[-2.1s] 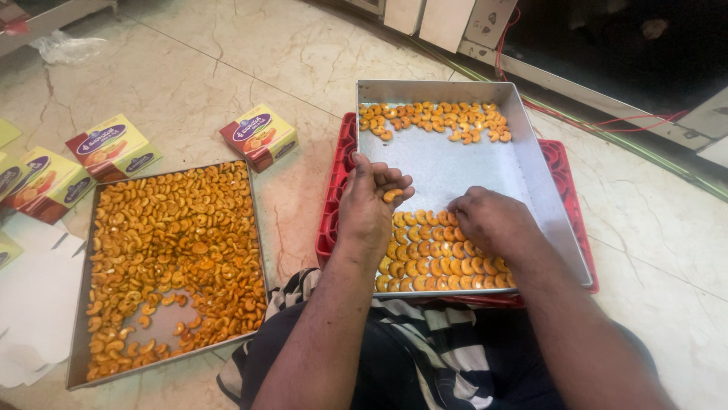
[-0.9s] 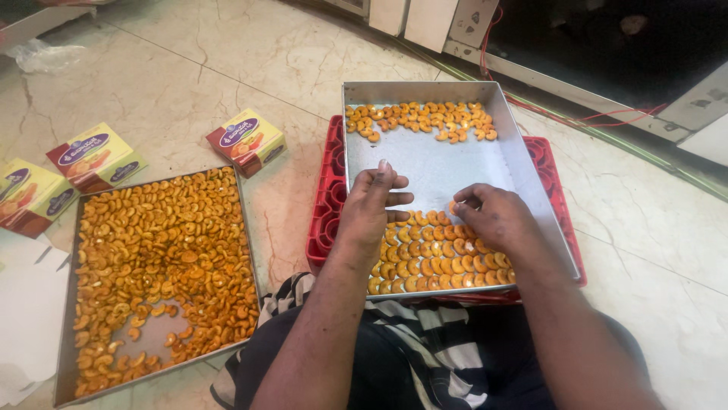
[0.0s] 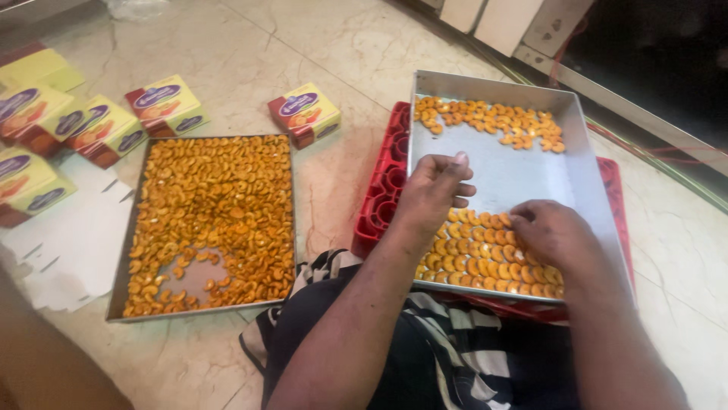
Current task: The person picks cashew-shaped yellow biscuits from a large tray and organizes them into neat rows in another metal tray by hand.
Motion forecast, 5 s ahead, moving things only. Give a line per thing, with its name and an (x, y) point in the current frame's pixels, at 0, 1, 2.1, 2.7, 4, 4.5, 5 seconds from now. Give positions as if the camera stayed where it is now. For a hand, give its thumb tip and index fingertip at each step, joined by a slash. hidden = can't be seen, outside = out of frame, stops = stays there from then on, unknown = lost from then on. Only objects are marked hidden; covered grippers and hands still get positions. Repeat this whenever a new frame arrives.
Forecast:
handful of yellow cashew-shaped biscuits: hidden hidden (250, 196) (514, 186) (512, 189) (515, 190) (521, 198)
left hand: (463, 155)/(460, 165) (271, 244)/(244, 230) (221, 166)/(222, 169) (506, 149)/(500, 155) (498, 154)/(496, 157) (503, 154)/(501, 158) (519, 164)/(518, 160)
right hand: (513, 220)/(516, 216) (520, 218)/(528, 215) (535, 213)/(544, 206) (524, 227)/(534, 209) (532, 214)/(518, 202) (528, 217)/(517, 209) (541, 218)/(531, 199)

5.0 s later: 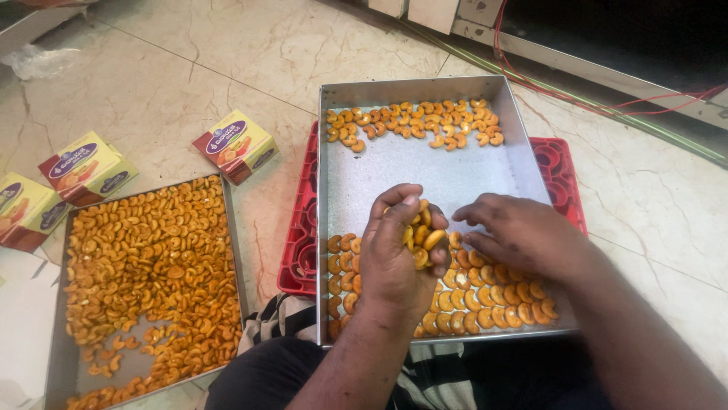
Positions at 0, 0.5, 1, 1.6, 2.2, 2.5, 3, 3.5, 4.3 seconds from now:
handful of yellow cashew-shaped biscuits: (422, 236) (445, 236) (470, 259) (459, 247) (451, 253) (442, 247) (431, 243) (429, 239) (425, 239)
yellow cashew-shaped biscuit: hidden hidden hidden (482, 219) (479, 226) (514, 195) (478, 239) (468, 231) (468, 238)
left hand: (408, 199)/(414, 190) (456, 210)/(464, 213) (480, 225)/(493, 228) (454, 214)/(467, 205) (444, 214)/(458, 201) (437, 208)/(443, 202) (417, 204)/(426, 199) (415, 202)/(423, 197) (412, 201)/(420, 196)
right hand: (465, 240)/(456, 217) (466, 239)/(470, 218) (499, 236)/(477, 217) (500, 224)/(487, 217) (503, 228)/(479, 224) (525, 203)/(522, 194) (483, 233)/(479, 227) (484, 244)/(473, 231) (480, 245)/(472, 230)

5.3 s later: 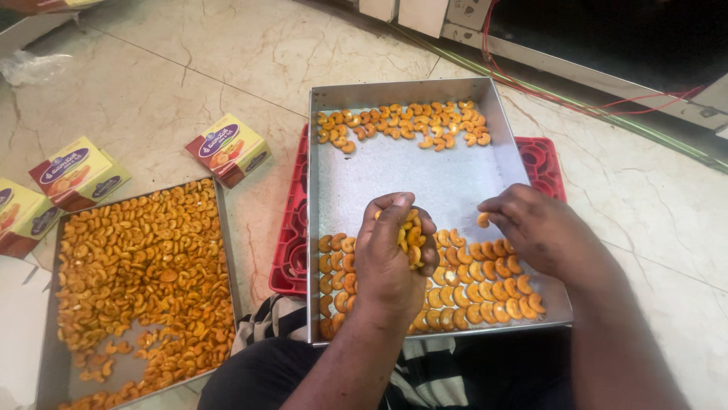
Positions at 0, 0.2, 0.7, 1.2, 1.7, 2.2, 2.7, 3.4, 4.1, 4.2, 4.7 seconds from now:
handful of yellow cashew-shaped biscuits: (411, 236) (417, 237) (423, 240) (423, 239) (430, 241) (451, 239) (441, 245) (437, 245) (427, 235) (427, 236) (416, 243)
yellow cashew-shaped biscuit: (483, 219) (480, 228) (473, 234) (470, 236) (463, 237) stops
left hand: (400, 200)/(404, 199) (408, 201)/(413, 202) (417, 203)/(423, 202) (416, 200)/(422, 201) (422, 200)/(429, 207) (483, 221)/(476, 232) (442, 204)/(442, 218) (424, 198)/(441, 211) (412, 198)/(427, 211) (410, 199)/(425, 211) (400, 195)/(415, 211)
right hand: (494, 218)/(487, 210) (499, 235)/(476, 218) (479, 234)/(475, 226) (481, 241)/(471, 230) (482, 233)/(478, 214) (478, 253)/(483, 236) (485, 238)/(489, 229) (489, 241)/(486, 226) (438, 281)/(444, 249) (434, 285)/(437, 262) (499, 239)/(510, 221)

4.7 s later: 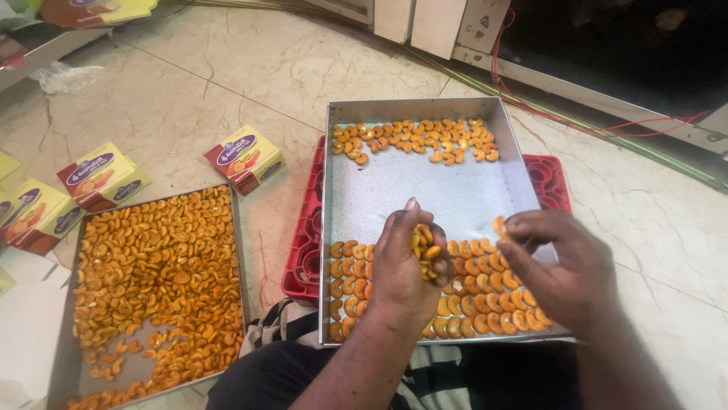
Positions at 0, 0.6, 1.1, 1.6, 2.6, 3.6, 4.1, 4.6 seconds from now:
handful of yellow cashew-shaped biscuits: (425, 251) (424, 250) (426, 250) (434, 251) (435, 252) (437, 253) (442, 252) (443, 251)
yellow cashew-shaped biscuit: (500, 227) (495, 238) (498, 242) stops
left hand: (411, 204)/(425, 220) (411, 206)/(422, 219) (413, 206)/(425, 219) (412, 206)/(438, 220) (433, 210)/(439, 223) (434, 210)/(441, 224) (423, 208)/(449, 223) (437, 209)/(442, 224)
right hand: (505, 249)/(516, 233) (497, 250)/(503, 239) (505, 252)/(504, 244) (486, 258)/(489, 241) (520, 231)/(513, 225) (515, 237)/(505, 229) (478, 257)/(488, 232) (465, 262)/(471, 245)

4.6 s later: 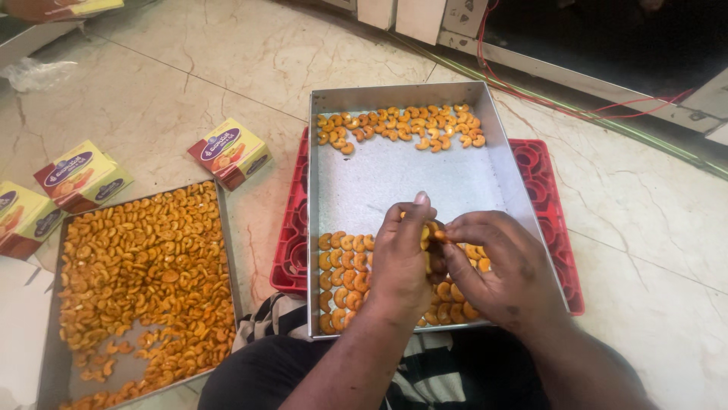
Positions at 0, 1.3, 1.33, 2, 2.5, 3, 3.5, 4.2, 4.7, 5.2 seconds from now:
handful of yellow cashew-shaped biscuits: (429, 241) (420, 238) (420, 238) (416, 232) (276, 216) (288, 211) (297, 209) (293, 209) (291, 213) (284, 223)
yellow cashew-shaped biscuit: (440, 235) (508, 225) (508, 225) (531, 239) (511, 242) (479, 247) stops
left hand: (421, 199)/(428, 214) (414, 200)/(417, 210) (415, 199)/(418, 210) (408, 197)/(411, 209) (256, 189)/(271, 197) (262, 186)/(278, 189) (274, 184)/(288, 191) (275, 186)/(285, 190) (266, 190)/(285, 191) (246, 196)/(273, 201)
right hand: (451, 252)/(456, 234) (511, 224)/(512, 215) (511, 224)/(511, 215) (536, 234)/(532, 226) (437, 224)/(437, 199) (291, 228)/(285, 203) (306, 217)/(308, 203) (297, 221)/(293, 198) (292, 221)/(290, 210) (339, 184)/(341, 177)

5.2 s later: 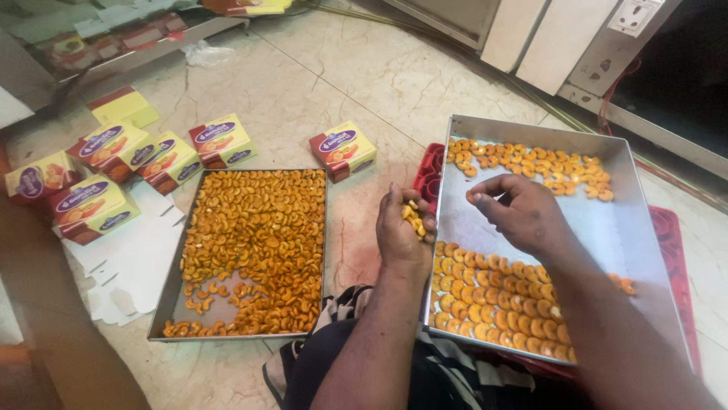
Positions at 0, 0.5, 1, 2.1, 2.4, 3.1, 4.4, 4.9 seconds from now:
handful of yellow cashew-shaped biscuits: (414, 219) (412, 221) (405, 219) (420, 214) (418, 219) (417, 217) (424, 213) (454, 240)
yellow cashew-shaped biscuit: (472, 196) (455, 215) (439, 232) hidden hidden hidden hidden hidden
yellow cashew-shaped biscuit: hidden hidden hidden hidden hidden (465, 205) (450, 236) hidden
left hand: (389, 187)/(409, 197) (385, 191)/(408, 199) (374, 195)/(408, 197) (394, 190)/(423, 197) (386, 191)/(416, 197) (391, 188)/(416, 197) (397, 185)/(426, 194) (444, 194)/(452, 202)
right hand: (475, 196)/(474, 191) (445, 228)/(450, 227) (442, 233)/(451, 237) (427, 229)/(427, 210) (444, 208)/(448, 202) (462, 203)/(466, 195) (455, 215)/(458, 200) (469, 205)/(473, 192)

